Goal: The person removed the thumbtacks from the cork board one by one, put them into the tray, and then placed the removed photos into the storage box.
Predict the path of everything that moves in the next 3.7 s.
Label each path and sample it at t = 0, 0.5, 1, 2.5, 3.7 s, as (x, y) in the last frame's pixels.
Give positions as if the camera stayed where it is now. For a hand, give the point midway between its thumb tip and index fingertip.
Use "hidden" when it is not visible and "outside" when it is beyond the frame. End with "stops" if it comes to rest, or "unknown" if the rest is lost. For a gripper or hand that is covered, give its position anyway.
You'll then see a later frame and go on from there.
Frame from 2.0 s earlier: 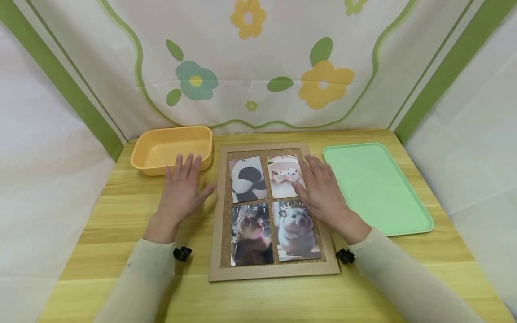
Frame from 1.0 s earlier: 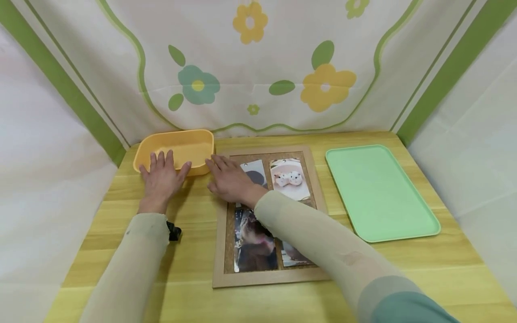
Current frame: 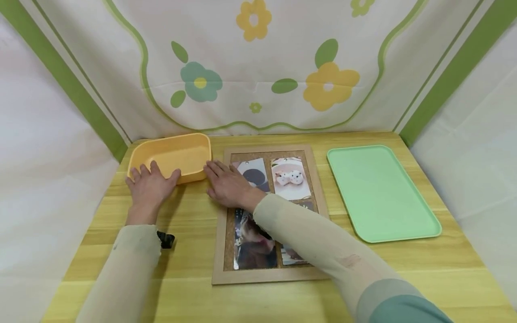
orange plastic storage box: (170, 159) (175, 168) (174, 179) (163, 208) (157, 210)
left hand: (162, 164) (175, 180) (190, 198) (163, 206) (162, 199)

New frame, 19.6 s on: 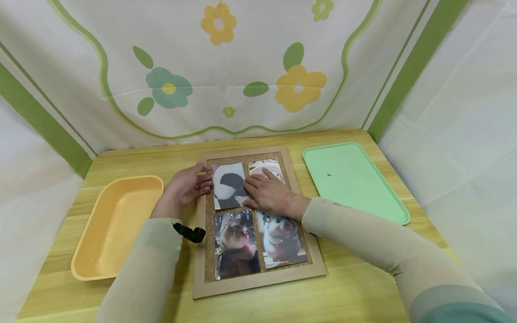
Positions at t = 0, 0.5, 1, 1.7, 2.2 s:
left hand: (205, 164) (216, 167) (218, 174) stops

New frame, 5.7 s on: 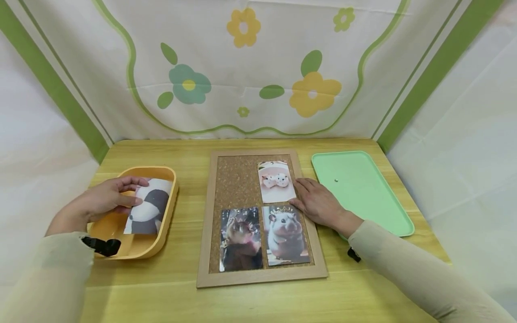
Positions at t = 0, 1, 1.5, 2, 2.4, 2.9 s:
photo of black and white eye masks: (148, 206) (143, 216) (142, 218) stops
left hand: (143, 195) (138, 205) (134, 207) unknown

